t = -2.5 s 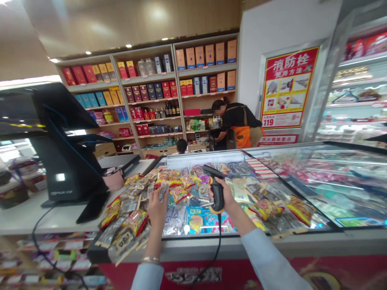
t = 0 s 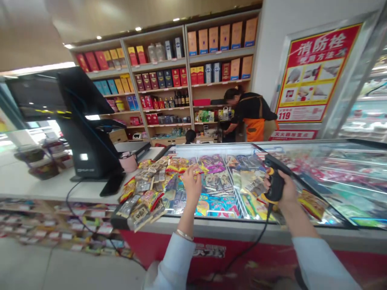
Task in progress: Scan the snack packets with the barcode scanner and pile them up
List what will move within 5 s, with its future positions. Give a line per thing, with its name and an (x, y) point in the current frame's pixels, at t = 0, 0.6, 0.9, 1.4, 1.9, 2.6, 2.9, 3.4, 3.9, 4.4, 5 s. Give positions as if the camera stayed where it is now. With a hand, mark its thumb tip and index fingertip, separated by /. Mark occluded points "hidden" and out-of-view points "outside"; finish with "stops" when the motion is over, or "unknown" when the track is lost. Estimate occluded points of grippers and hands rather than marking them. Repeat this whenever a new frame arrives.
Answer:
black and orange barcode scanner: (275, 182) (207, 181) (202, 187) (202, 186) (202, 186) (199, 192) (199, 192) (201, 189) (261, 191) (340, 201) (343, 205)
small clear dark snack packet: hidden hidden hidden (161, 172) (163, 173) (159, 175) (159, 174) (165, 172) (213, 187) (251, 179) hidden
left hand: (197, 174)/(199, 168) (159, 178)/(153, 176) (163, 178)/(153, 178) (166, 180)/(159, 173) (167, 177)/(164, 175) (163, 176)/(159, 176) (162, 176)/(158, 176) (167, 177)/(163, 176) (209, 192)/(208, 190) (256, 188)/(255, 180) (261, 194)/(256, 183)
right hand: (278, 171)/(270, 172) (205, 172)/(203, 175) (199, 177)/(196, 184) (199, 175)/(196, 182) (199, 175)/(197, 182) (193, 181)/(193, 188) (194, 182)/(194, 189) (197, 178)/(195, 184) (258, 178)/(254, 182) (344, 190)/(333, 190) (347, 198)/(336, 194)

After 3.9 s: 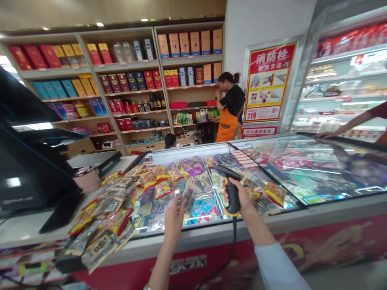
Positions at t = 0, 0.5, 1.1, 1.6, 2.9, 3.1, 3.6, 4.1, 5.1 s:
black and orange barcode scanner: (232, 192) (294, 188) (297, 192) (286, 183) (181, 194) (182, 193) (178, 197) (178, 196) (180, 190)
small clear dark snack packet: (188, 195) (225, 179) hidden hidden hidden hidden hidden hidden hidden
small clear dark snack packet: hidden hidden hidden hidden hidden hidden (129, 181) (135, 186) (136, 185)
left hand: (183, 201)/(183, 198) (230, 188)/(228, 180) (235, 192)/(230, 182) (209, 183)/(206, 173) (131, 190)/(112, 193) (132, 191)/(115, 194) (142, 191)/(137, 182) (137, 192)/(131, 197) (139, 190)/(133, 195)
right hand: (228, 179)/(225, 183) (296, 178)/(289, 180) (299, 185)/(291, 183) (286, 177)/(278, 172) (178, 183)/(175, 187) (178, 183)/(175, 187) (174, 185)/(171, 192) (175, 183)/(172, 193) (178, 180)/(176, 188)

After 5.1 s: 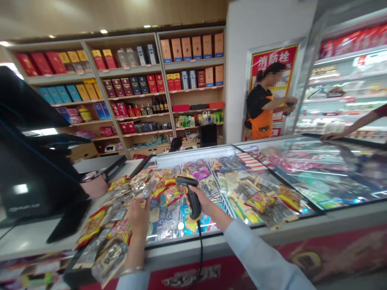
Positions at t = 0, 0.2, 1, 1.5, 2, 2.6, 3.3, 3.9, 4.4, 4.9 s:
black and orange barcode scanner: (192, 197) (209, 193) (305, 195) (309, 196) (313, 198) (314, 200) (316, 199) (316, 201) (316, 199) (291, 187)
small clear dark snack packet: (147, 192) (160, 187) (245, 180) hidden hidden hidden hidden hidden hidden hidden
left hand: (150, 196)/(143, 202) (164, 195)/(156, 200) (249, 186)/(243, 177) (250, 191)/(247, 182) (250, 192)/(246, 182) (250, 192)/(247, 182) (251, 193)/(247, 183) (251, 193)/(247, 183) (251, 194)/(246, 182) (198, 185)/(193, 174)
right hand: (191, 185)/(188, 194) (206, 179)/(202, 187) (309, 185)/(299, 186) (315, 187)/(304, 188) (318, 189)/(305, 188) (320, 189)/(307, 189) (322, 190)/(308, 189) (322, 191)/(308, 190) (322, 190)/(309, 189) (289, 178)/(278, 177)

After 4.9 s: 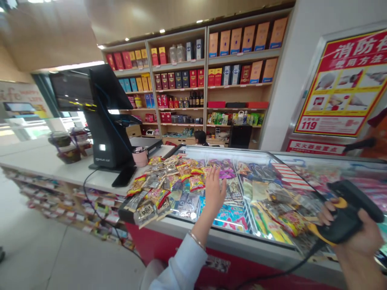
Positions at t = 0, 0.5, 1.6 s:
black and orange barcode scanner: (348, 216) (246, 188) (200, 194)
left hand: (224, 179)/(221, 168) (176, 179)/(174, 171) (156, 181)/(146, 183)
right hand: (349, 204)/(329, 199) (249, 181)/(241, 180) (198, 182)/(195, 190)

